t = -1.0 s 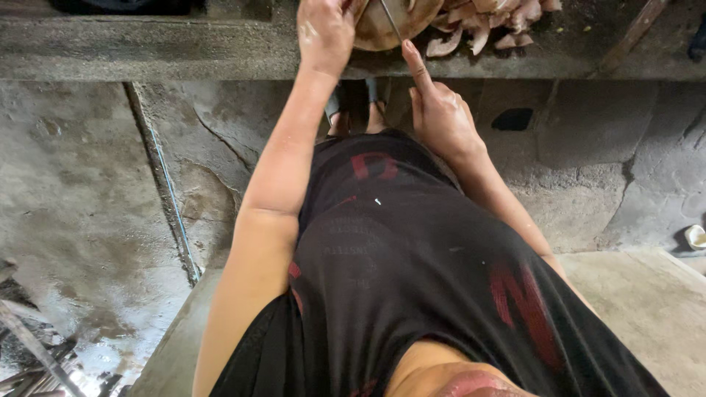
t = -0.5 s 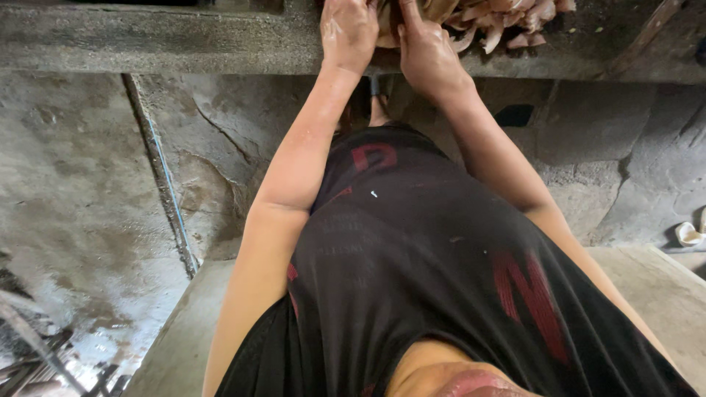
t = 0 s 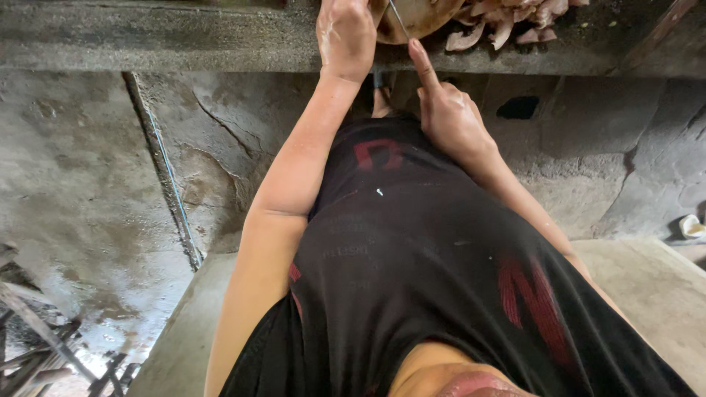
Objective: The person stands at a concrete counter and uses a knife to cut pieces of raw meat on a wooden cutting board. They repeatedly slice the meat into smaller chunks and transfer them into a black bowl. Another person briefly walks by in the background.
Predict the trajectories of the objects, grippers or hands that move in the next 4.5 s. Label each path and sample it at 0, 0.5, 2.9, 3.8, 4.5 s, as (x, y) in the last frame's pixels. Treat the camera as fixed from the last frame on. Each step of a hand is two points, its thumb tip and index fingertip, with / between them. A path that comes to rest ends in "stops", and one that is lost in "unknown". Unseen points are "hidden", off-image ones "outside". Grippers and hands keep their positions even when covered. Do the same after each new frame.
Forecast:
large kitchen knife: (399, 22) hidden (446, 27) (443, 19) hidden
left hand: (363, 1)/outside (364, 10)/(363, 9) outside unknown
right hand: (420, 91)/(420, 36) (399, 51)/outside (442, 99)/(463, 53) (439, 43)/outside (422, 45)/outside

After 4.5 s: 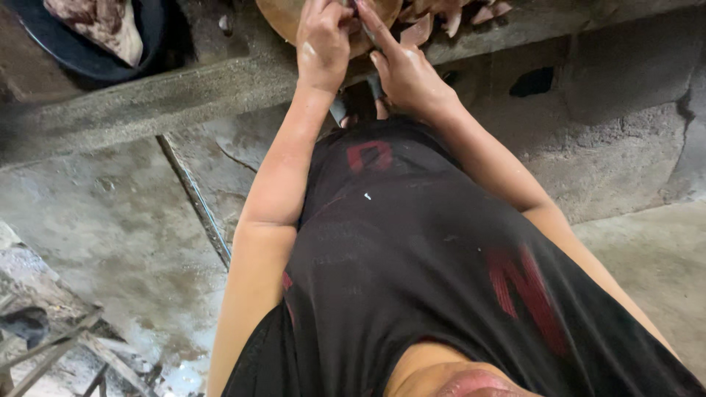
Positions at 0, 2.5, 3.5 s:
large kitchen knife: hidden (513, 56) (521, 137)
right hand: (375, 60)/(365, 4) (462, 96)/(470, 97) (467, 157)/(482, 147)

